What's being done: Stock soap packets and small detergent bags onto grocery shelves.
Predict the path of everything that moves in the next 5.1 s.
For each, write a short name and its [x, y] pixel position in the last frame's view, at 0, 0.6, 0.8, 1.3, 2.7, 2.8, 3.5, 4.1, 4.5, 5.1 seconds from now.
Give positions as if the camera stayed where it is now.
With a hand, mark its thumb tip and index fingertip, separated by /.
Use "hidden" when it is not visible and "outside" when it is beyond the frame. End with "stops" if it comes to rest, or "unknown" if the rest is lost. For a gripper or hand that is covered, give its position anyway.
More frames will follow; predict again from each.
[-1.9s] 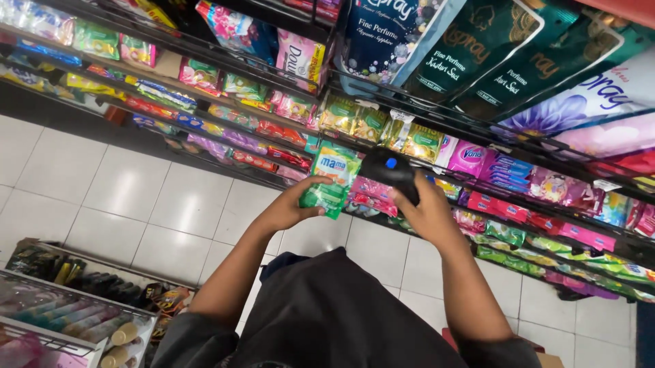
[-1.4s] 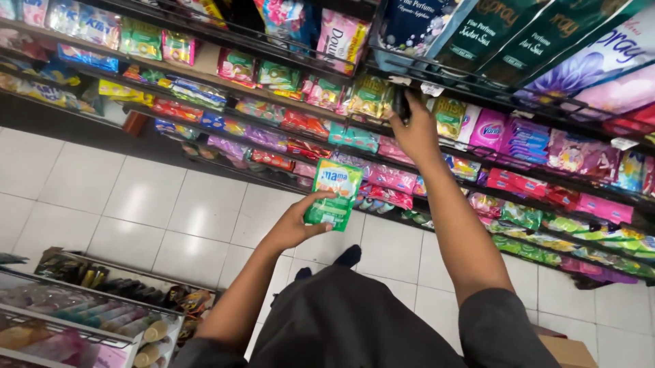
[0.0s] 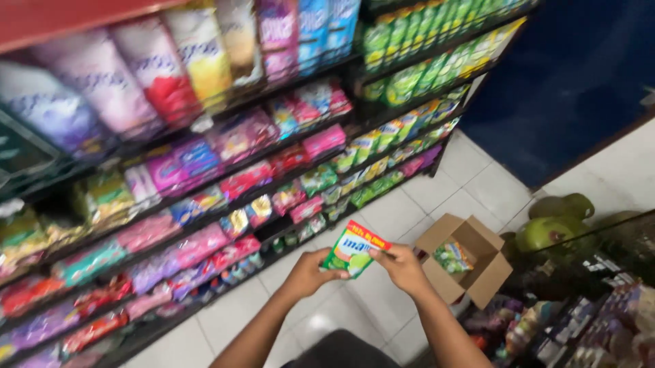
green Mama soap pouch: [354, 250] [396, 208] [406, 179] [436, 44] outside outside outside hidden hidden hidden
left hand: [348, 276]/[347, 259] [393, 225]/[391, 214] [396, 190]/[394, 182] [402, 90]/[401, 75] [403, 98]/[403, 94] [401, 100]/[402, 96] [401, 161]/[403, 157] [362, 262]/[363, 263] [403, 257]/[398, 258] [392, 272]/[390, 273]
right hand: [372, 252]/[368, 251] [399, 229]/[397, 227] [410, 192]/[406, 189] [452, 36]/[446, 36] outside outside [426, 170]/[426, 171] [404, 293]/[407, 297] [429, 277]/[429, 280] [448, 267]/[445, 268]

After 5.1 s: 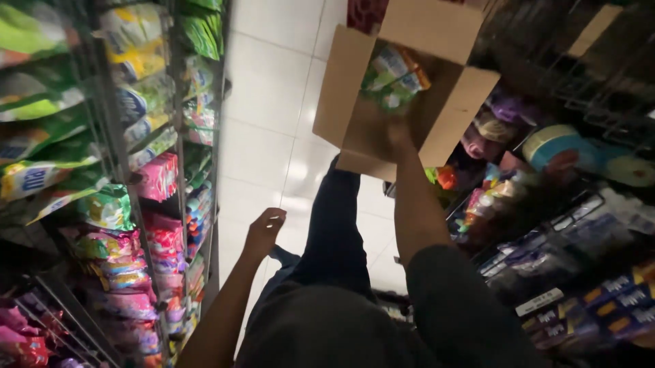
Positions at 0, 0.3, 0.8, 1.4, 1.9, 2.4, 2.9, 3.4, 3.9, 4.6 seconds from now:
green Mama soap pouch: [390, 82] [390, 82] [367, 150] hidden hidden hidden hidden outside outside outside
left hand: [282, 216]/[281, 212] [280, 223]/[281, 219] [276, 237]/[277, 232] outside outside outside outside outside outside outside
right hand: [385, 115]/[383, 115] [394, 108]/[391, 108] [398, 140]/[395, 130] outside outside outside outside outside outside outside

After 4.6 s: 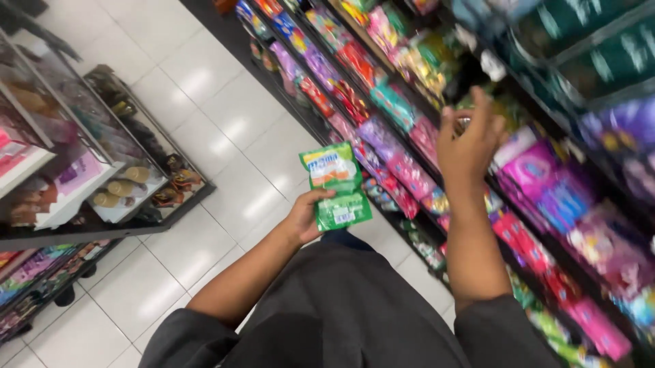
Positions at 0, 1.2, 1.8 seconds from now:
black barcode scanner: [466, 78] [354, 137] [342, 129]
green Mama soap pouch: [336, 186] [307, 116] [295, 99]
left hand: [332, 192]/[351, 177] [302, 115]/[320, 121] [289, 100]/[307, 105]
right hand: [445, 116]/[472, 95] [314, 159]/[331, 150] [322, 144]/[335, 149]

